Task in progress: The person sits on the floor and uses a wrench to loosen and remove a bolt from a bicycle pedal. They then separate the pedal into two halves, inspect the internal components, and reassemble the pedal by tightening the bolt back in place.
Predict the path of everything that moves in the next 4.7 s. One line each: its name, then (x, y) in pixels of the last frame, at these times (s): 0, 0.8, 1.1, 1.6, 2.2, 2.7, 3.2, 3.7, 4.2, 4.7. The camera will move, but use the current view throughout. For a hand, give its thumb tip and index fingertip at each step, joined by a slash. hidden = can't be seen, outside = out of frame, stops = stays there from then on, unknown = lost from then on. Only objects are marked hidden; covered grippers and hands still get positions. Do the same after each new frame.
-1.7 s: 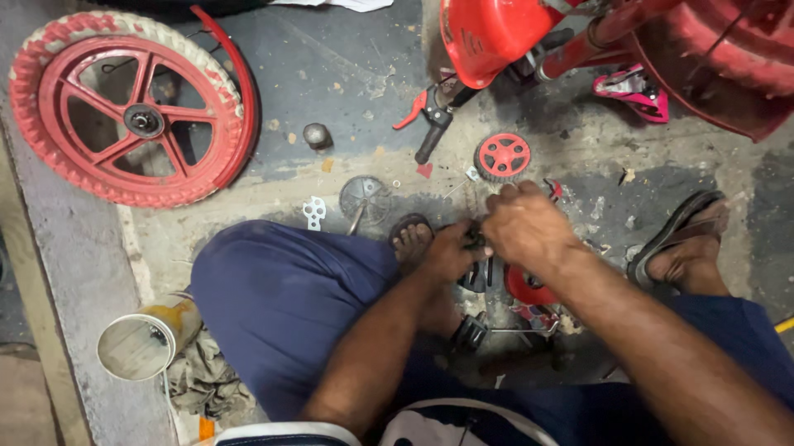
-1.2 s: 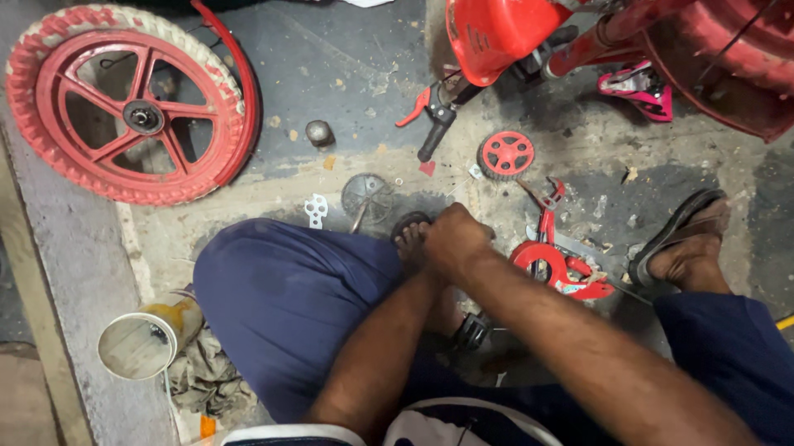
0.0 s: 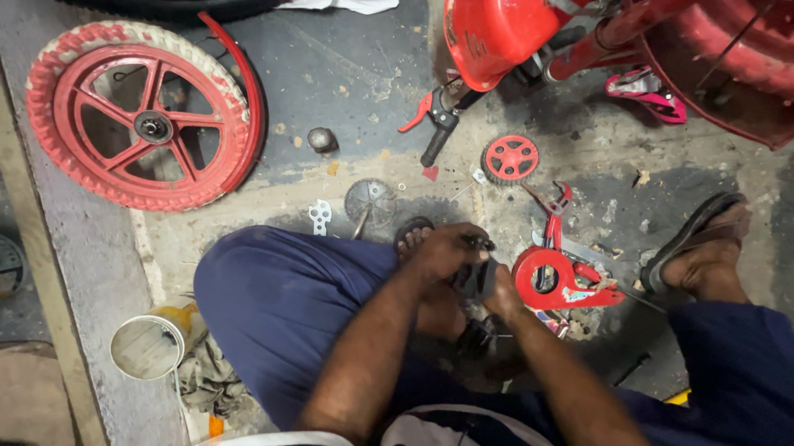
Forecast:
silver open-ended wrench: (486, 266) (493, 241) (492, 243) (495, 242) (510, 242) (500, 248) (490, 254) (515, 259) (489, 248) (482, 245)
black crank arm with chainring: (470, 263) (466, 266) (464, 267) (466, 266) (471, 269) (463, 282) (459, 264) stops
black pedal with orange reflector: (479, 244) (473, 247) (471, 246) (473, 245) (483, 249) (476, 243) (470, 238) (476, 242) (473, 239) (465, 235)
right hand: (467, 269)/(465, 260) (482, 247)/(486, 243) (480, 249)/(484, 248) (482, 247)/(484, 247) (530, 260)/(527, 254) (472, 250)/(476, 247) (507, 278)/(500, 265) (537, 281)/(530, 268) (507, 256)/(513, 261) (509, 262)/(506, 261)

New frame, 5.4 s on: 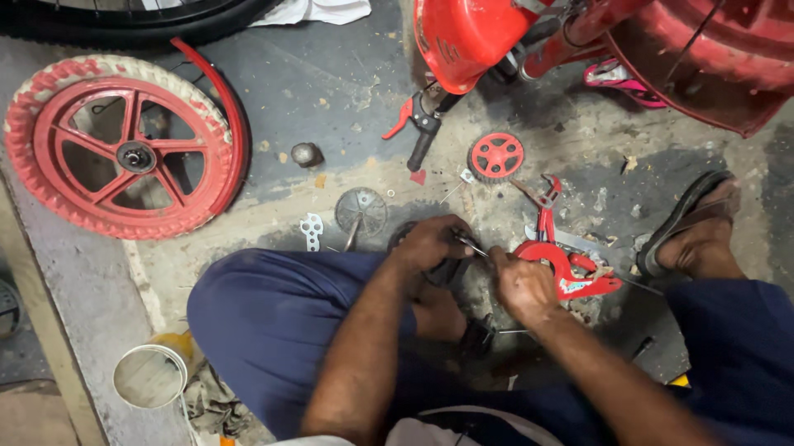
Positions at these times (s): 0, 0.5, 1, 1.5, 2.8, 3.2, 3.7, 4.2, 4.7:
silver open-ended wrench: (480, 251) (474, 246) (496, 254) (489, 237) (503, 258) (491, 245) (485, 246) (486, 256) (483, 255)
black crank arm with chainring: (448, 265) (445, 257) (442, 258) (435, 260) (465, 237) (464, 235) (456, 248) (460, 253) (457, 255)
black pedal with orange reflector: (458, 237) (455, 232) (457, 238) (454, 237) (505, 219) (504, 218) (501, 227) stops
left hand: (469, 255)/(470, 235) (466, 243)/(465, 225) (465, 262)/(461, 227) (460, 257)/(444, 226) (474, 233)/(474, 216) (476, 235)/(475, 219) (470, 242)/(474, 230) stops
right hand: (504, 270)/(494, 255) (467, 257)/(470, 254) (491, 264)/(495, 254) (478, 241)/(486, 229) (506, 275)/(507, 250) (501, 273)/(500, 255) (493, 272)/(500, 269) (489, 275)/(496, 273) (478, 262)/(485, 268)

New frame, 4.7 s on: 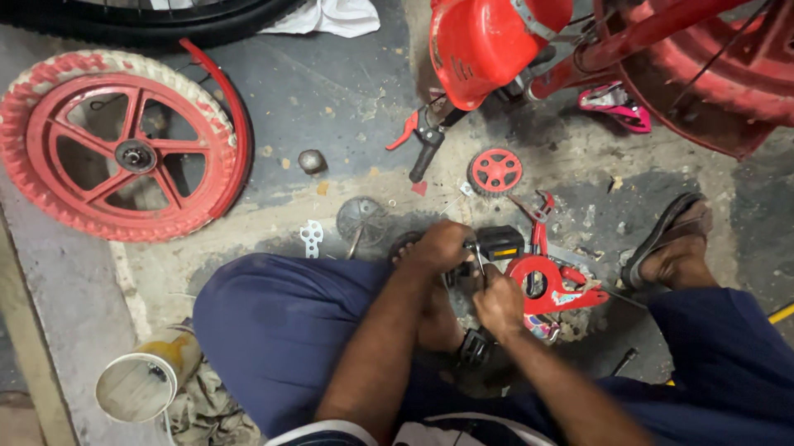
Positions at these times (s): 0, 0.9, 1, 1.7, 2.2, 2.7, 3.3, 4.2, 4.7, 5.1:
silver open-ended wrench: (481, 266) (505, 265) (502, 247) (502, 305) hidden hidden (576, 283) (557, 278) (571, 277) (573, 287)
black crank arm with chainring: (457, 265) (457, 260) (456, 257) (474, 240) (469, 239) (501, 263) (501, 261) (491, 289) (480, 262) (488, 260)
black pedal with orange reflector: (499, 243) (466, 220) (456, 200) stops
black pedal with orange reflector: (475, 348) (475, 348) (475, 348) (475, 348) (478, 333) (569, 294) (535, 303) (525, 283) (527, 264) (528, 272)
left hand: (475, 257)/(476, 242) (469, 249)/(473, 232) (469, 248)/(469, 227) (486, 244)/(485, 228) (475, 239)/(486, 233) (511, 242)/(509, 221) (501, 249)/(501, 229) (506, 258)/(512, 250) (477, 242)/(472, 196) (492, 259)/(506, 225)
right hand: (477, 272)/(483, 279) (487, 260)/(495, 253) (482, 244)/(496, 231) (499, 320)/(489, 300) (480, 346)/(469, 330) (573, 320)/(578, 291) (537, 297)/(543, 281) (518, 304)/(529, 276) (539, 288)/(542, 271) (539, 298)/(540, 281)

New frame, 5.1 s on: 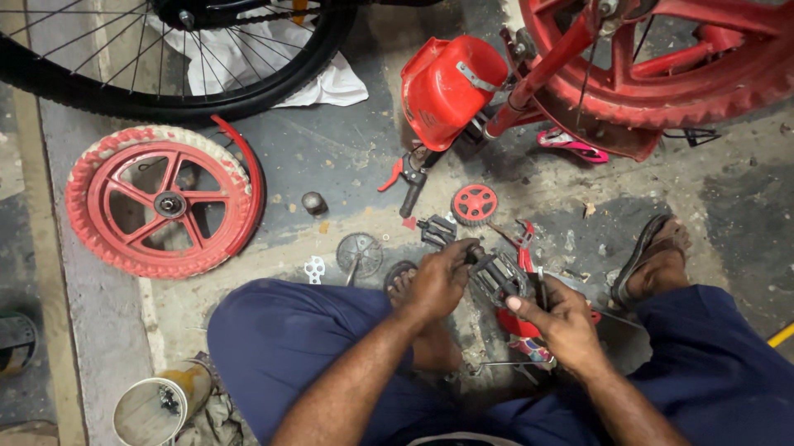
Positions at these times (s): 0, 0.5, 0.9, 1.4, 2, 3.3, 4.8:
black crank arm with chainring: (464, 270) (470, 273) (466, 271) (468, 271) (458, 264) (457, 295) (452, 280)
left hand: (467, 270)/(475, 238) (467, 277)/(481, 242) (470, 269)/(479, 241) (466, 273)/(478, 244) (460, 258)/(463, 234) (471, 253)/(482, 243) (466, 260)/(468, 244)
right hand: (512, 301)/(514, 288) (515, 309)/(517, 297) (517, 310)/(521, 296) (515, 312)/(521, 298) (512, 317)/(514, 302) (530, 297)/(547, 265) (514, 309)/(538, 274)

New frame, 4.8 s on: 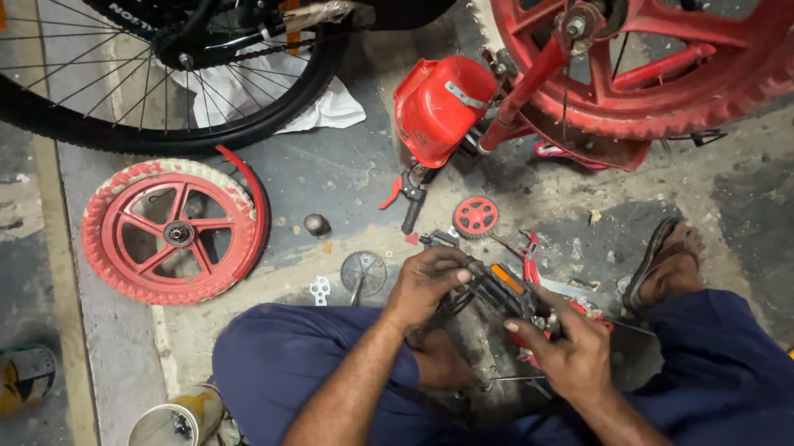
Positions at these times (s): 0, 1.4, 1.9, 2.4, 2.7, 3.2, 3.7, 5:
silver open-ended wrench: hidden (560, 295) (557, 301) (558, 299) (557, 303) (546, 294) (525, 299) (478, 286)
black crank arm with chainring: (452, 297) (460, 296) (455, 295) (461, 301) (459, 296) (459, 301) (386, 249) (445, 259)
black pedal with orange reflector: (505, 292) (512, 290) (505, 292) (512, 292) (508, 284) (512, 288) (499, 295) (453, 287)
left hand: (465, 276)/(466, 260) (474, 282)/(480, 257) (472, 275)/(477, 253) (475, 282)/(480, 258) (469, 273)/(473, 250) (473, 279)/(480, 256) (378, 226)/(370, 212) (422, 234)/(421, 230)
right hand: (514, 325)/(537, 288) (537, 300)/(528, 299) (524, 311)/(534, 295) (541, 300)/(538, 285) (520, 324)/(534, 275) (540, 298)/(525, 297) (507, 303)/(521, 295) (455, 292)/(473, 278)

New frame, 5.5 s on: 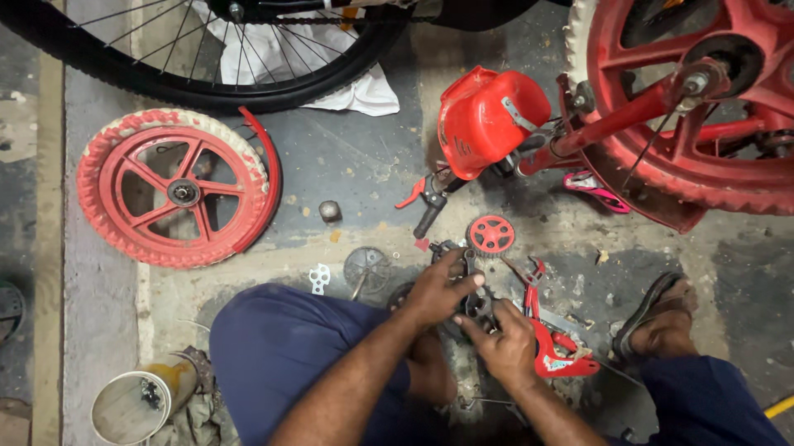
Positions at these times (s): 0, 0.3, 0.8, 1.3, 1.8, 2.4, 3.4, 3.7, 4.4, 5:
silver open-ended wrench: (491, 312) (493, 314) (490, 316) (488, 317) (489, 319) (490, 324) (484, 329) (559, 319) (525, 290) (453, 265)
black crank arm with chainring: (470, 280) (472, 282) (472, 281) (469, 282) (471, 287) (476, 288) (476, 291) (459, 281) (435, 247) (425, 240)
black pedal with orange reflector: (475, 312) (476, 314) (475, 316) (476, 317) (475, 321) (478, 323) (474, 328) (468, 322) (468, 322) hidden
left hand: (480, 282)/(463, 248) (483, 290)/(468, 250) (482, 293)/(471, 252) (478, 290)/(471, 250) (478, 287)/(481, 251) (480, 298)/(496, 259) (477, 298)/(495, 262) (467, 275)/(468, 242) (441, 245)/(436, 222) (431, 237)/(426, 219)
right hand: (460, 320)/(490, 321) (464, 319)/(484, 323) (461, 321)/(479, 321) (462, 321)/(475, 319) (459, 327)/(488, 328) (459, 336)/(488, 322) (458, 337)/(486, 323) (598, 282)/(562, 306) (500, 281)/(499, 285) (443, 276)/(459, 257)

